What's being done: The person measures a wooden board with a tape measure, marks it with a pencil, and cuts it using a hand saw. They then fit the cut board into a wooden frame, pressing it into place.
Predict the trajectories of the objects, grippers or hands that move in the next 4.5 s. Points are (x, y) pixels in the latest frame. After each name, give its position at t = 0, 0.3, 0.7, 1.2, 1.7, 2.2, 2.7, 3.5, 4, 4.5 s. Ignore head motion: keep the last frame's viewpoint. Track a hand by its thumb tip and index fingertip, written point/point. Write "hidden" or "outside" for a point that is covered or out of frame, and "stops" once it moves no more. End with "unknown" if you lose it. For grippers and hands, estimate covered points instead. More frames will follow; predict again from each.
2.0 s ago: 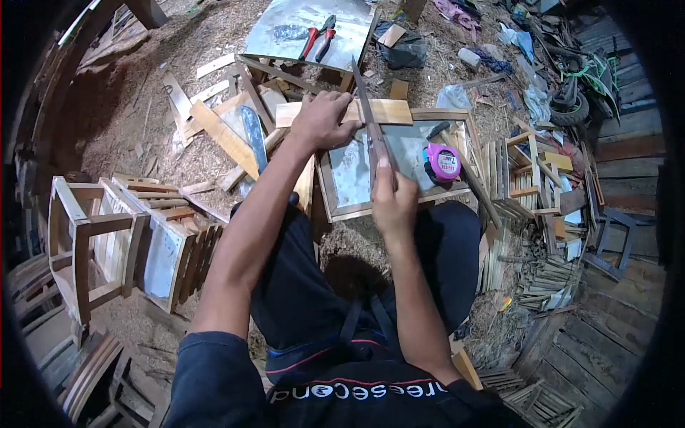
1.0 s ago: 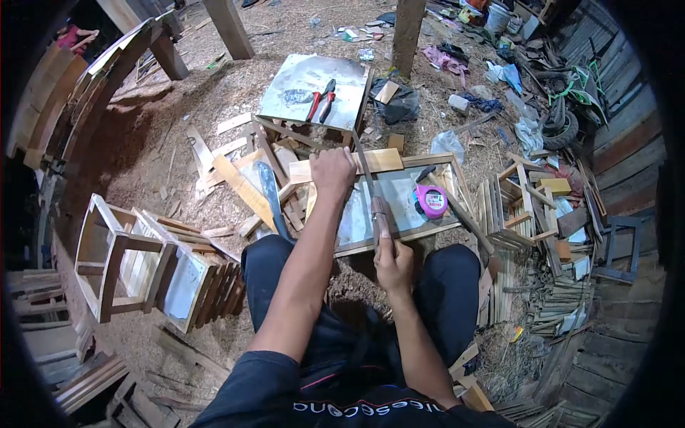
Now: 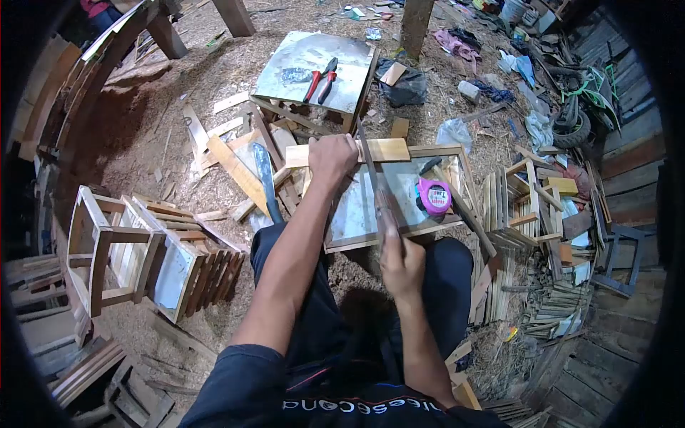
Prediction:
hand saw with wooden handle: (379, 193) (377, 189) (375, 171) (376, 181) (375, 168) (379, 185) (373, 166) (375, 177) (377, 178) (379, 185)
right hand: (391, 223)/(379, 240) (390, 225)/(382, 254) (389, 196)/(384, 226) (391, 221)/(382, 250) (382, 204)/(380, 200) (389, 218)/(385, 200) (384, 192)/(377, 218) (389, 207)/(380, 237) (392, 210)/(383, 199) (396, 217)/(387, 243)

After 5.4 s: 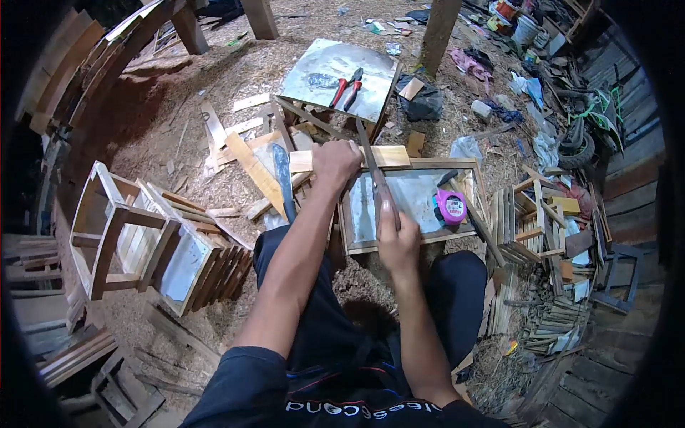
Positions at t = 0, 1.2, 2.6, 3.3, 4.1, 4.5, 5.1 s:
hand saw with wooden handle: (378, 179) (384, 201) (396, 188) (405, 193) (401, 183) (404, 205) (403, 189)
short pale wooden board: (354, 157) (354, 157) (370, 156) (374, 153) stops
left hand: (353, 142)/(344, 155) (353, 140)/(344, 154) (376, 167)/(370, 139) (382, 163)/(370, 145) stops
right hand: (385, 205)/(382, 227) (398, 241)/(387, 262) (404, 226)/(396, 248) (419, 231)/(413, 260) (413, 221)/(406, 247) (415, 243)/(406, 271) (415, 221)/(403, 225)

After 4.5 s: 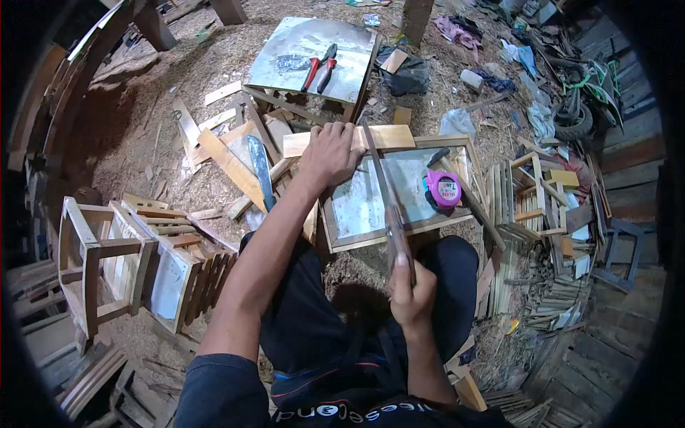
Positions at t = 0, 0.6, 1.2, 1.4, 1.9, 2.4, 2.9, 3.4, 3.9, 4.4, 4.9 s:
hand saw with wooden handle: (389, 203) (386, 186) (381, 171) (379, 166) (383, 188) (378, 159) (390, 197) (376, 162) (386, 192) (382, 174) (387, 187)
right hand: (403, 249)/(395, 277) (402, 224)/(389, 226) (399, 203)/(382, 210) (394, 191)/(388, 222) (397, 218)/(395, 193) (388, 179)/(383, 207) (394, 198)/(382, 211) (393, 194)/(386, 217) (409, 227)/(399, 199) (398, 195)/(392, 228) (399, 210)/(390, 242)

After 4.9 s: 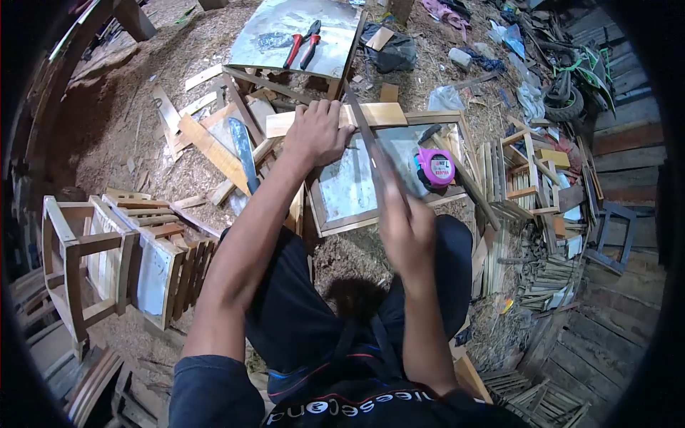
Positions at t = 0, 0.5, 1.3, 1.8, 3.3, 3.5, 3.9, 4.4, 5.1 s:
hand saw with wooden handle: (378, 160) (375, 158) (378, 167) (375, 144) (377, 157) (384, 172) (378, 170) (373, 158) (378, 191)
short pale wooden board: (341, 117) (338, 115) (339, 116) (343, 116) (342, 118) (342, 116) (340, 118) (339, 113) (337, 132)
left hand: (349, 127)/(335, 103) (349, 125)/(334, 103) (348, 125)/(333, 104) (348, 125)/(336, 104) (350, 129)/(336, 106) (351, 127)/(337, 103) (349, 126)/(334, 102) (348, 127)/(337, 94) (342, 151)/(337, 109)
right hand: (392, 184)/(383, 220) (394, 188)/(381, 218) (396, 193)/(384, 226) (390, 170)/(381, 195) (391, 181)/(378, 202) (396, 212)/(383, 232) (400, 212)/(384, 242) (388, 207)/(374, 230) (389, 251)/(380, 275)

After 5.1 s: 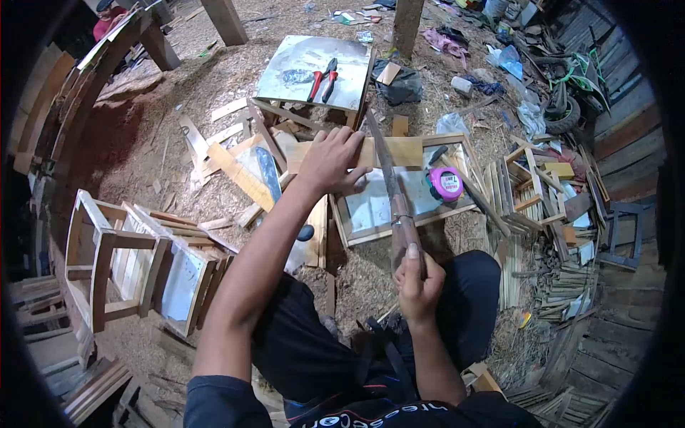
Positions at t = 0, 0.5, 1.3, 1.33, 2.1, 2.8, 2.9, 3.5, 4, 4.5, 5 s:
hand saw with wooden handle: (397, 197) (352, 246) (370, 242) (375, 244) (418, 270) (416, 271) (416, 278) (422, 264) (420, 275) (417, 226) (396, 176)
short pale wooden board: (359, 153) (325, 195) (339, 186) (343, 187) (395, 188) (394, 216) (393, 218) (393, 214) (396, 220) (378, 167) (367, 141)
left hand: (363, 170)/(358, 134) (319, 172)/(312, 187) (334, 170)/(320, 169) (343, 178)/(330, 170) (386, 216)/(394, 167) (401, 229)/(395, 201) (402, 231)/(394, 204) (403, 227)/(391, 203) (403, 233)/(394, 205) (389, 182)/(374, 155) (382, 156)/(358, 136)
right hand: (409, 246)/(403, 272) (364, 291)/(362, 308) (383, 298)/(378, 317) (385, 300)/(380, 319) (411, 330)/(400, 341) (415, 318)/(405, 336) (414, 325)/(405, 342) (428, 307)/(415, 325) (413, 326)/(401, 335) (417, 280)/(402, 295) (413, 207)/(408, 234)

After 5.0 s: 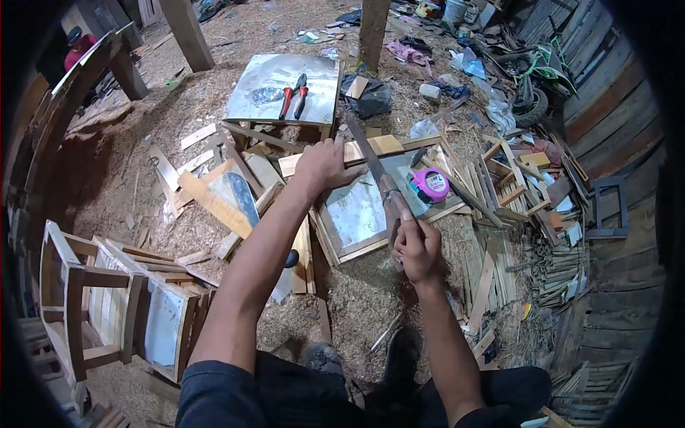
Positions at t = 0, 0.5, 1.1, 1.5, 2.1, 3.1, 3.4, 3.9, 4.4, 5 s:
hand saw with wooden handle: (384, 182) (384, 168) (384, 171) (388, 176) (392, 179) (396, 185) (392, 184) (379, 162) (390, 179) (394, 178)
right hand: (406, 213)/(404, 242) (402, 195)/(402, 214) (402, 212)/(403, 224) (405, 207)/(404, 223) (412, 216)/(410, 232) (410, 211)/(407, 223) (411, 218)/(408, 233) (391, 186)/(388, 193) (404, 206)/(402, 214) (418, 207)/(418, 227)

